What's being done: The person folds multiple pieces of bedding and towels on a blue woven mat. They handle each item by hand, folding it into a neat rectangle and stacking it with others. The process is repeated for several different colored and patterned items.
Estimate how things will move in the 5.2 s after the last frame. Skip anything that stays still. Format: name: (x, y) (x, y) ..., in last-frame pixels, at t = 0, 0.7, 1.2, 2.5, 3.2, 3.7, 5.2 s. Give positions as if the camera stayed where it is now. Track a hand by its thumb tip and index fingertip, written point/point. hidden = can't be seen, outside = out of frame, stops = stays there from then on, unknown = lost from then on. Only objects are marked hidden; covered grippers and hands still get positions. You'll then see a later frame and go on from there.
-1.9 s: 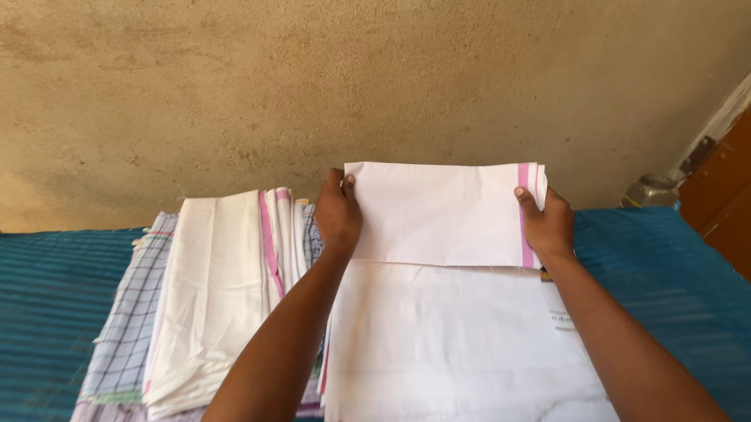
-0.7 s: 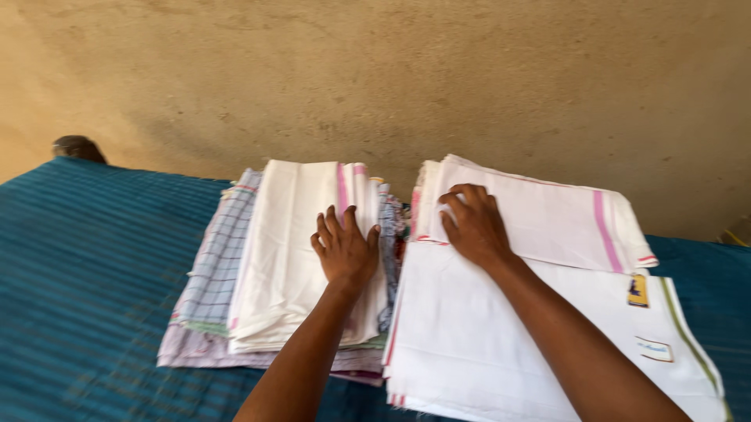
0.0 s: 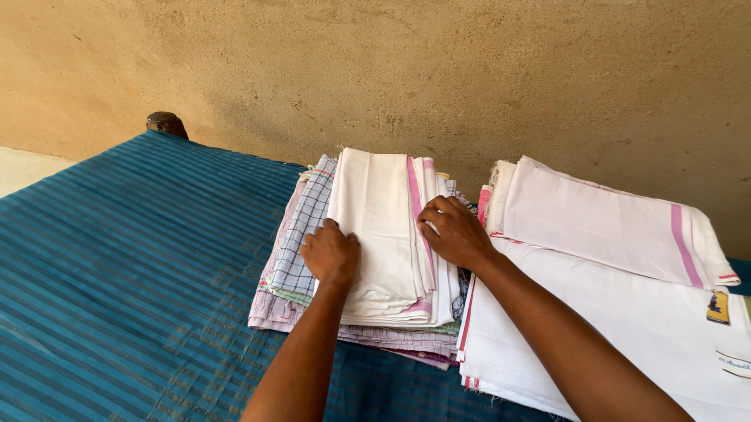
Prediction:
cream cloth with long pink stripe: (379, 232) (382, 223) (391, 222) (450, 259) (614, 288) (606, 327) (608, 333)
white cloth with pink border: hidden (386, 261) (386, 261) (386, 261) (386, 261) (386, 261) (383, 246)
left hand: (352, 236)/(334, 231) (369, 250)/(377, 252) (346, 232)/(351, 228) (365, 218)/(356, 218) (496, 256)/(496, 244) (484, 294)/(497, 282) (365, 250)/(355, 239)
right hand: (420, 227)/(423, 222) (367, 244)/(380, 248) (379, 252)/(380, 249) (516, 283)/(496, 265) outside/(745, 320) (736, 407)/(748, 403) (404, 246)/(418, 234)

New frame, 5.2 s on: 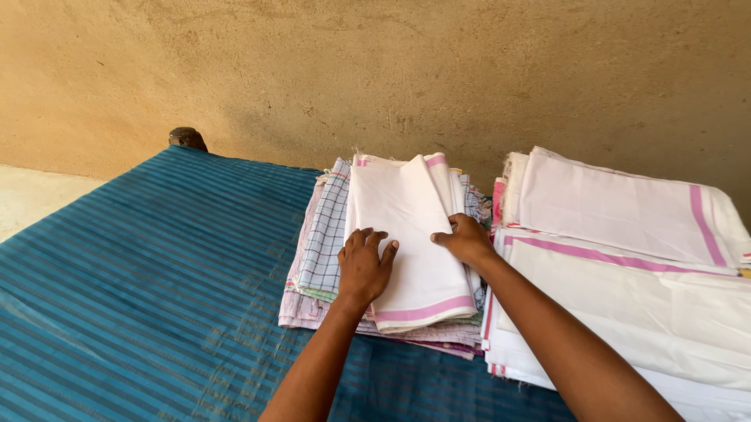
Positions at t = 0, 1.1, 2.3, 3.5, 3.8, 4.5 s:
white cloth with pink border: (411, 238) (455, 181) (640, 200) (646, 201) (631, 204) (632, 207)
left hand: (394, 243)/(383, 233) (402, 143)/(406, 117) (552, 140)/(538, 134) (622, 181)/(597, 158) (585, 180)/(559, 157) (417, 207)/(393, 194)
right hand: (430, 238)/(442, 226) (530, 210)/(533, 198) outside (667, 201)/(686, 180) (691, 206)/(716, 191) (533, 182)/(543, 167)

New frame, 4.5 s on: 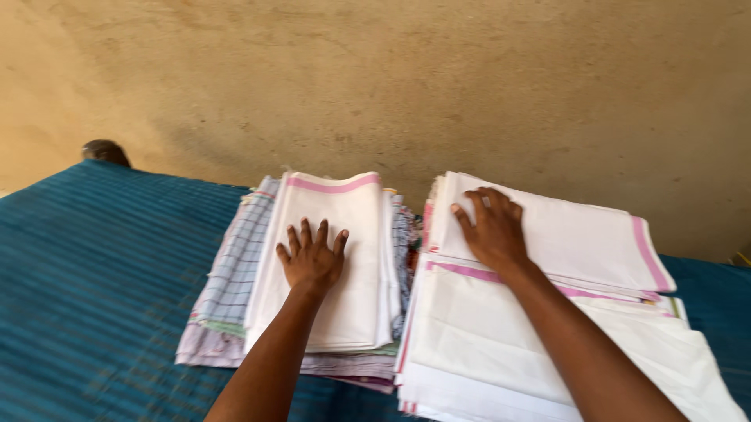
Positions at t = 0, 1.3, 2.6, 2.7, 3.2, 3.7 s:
left hand: (344, 234)/(324, 219) (292, 283)/(279, 287) (386, 349)/(373, 297) (392, 355)/(379, 302) (396, 363)/(383, 308) (393, 358)/(376, 303)
right hand: (457, 211)/(468, 195) (353, 290)/(393, 265) (460, 351)/(488, 308) (469, 356)/(497, 313) (472, 353)/(500, 310) (475, 357)/(502, 314)

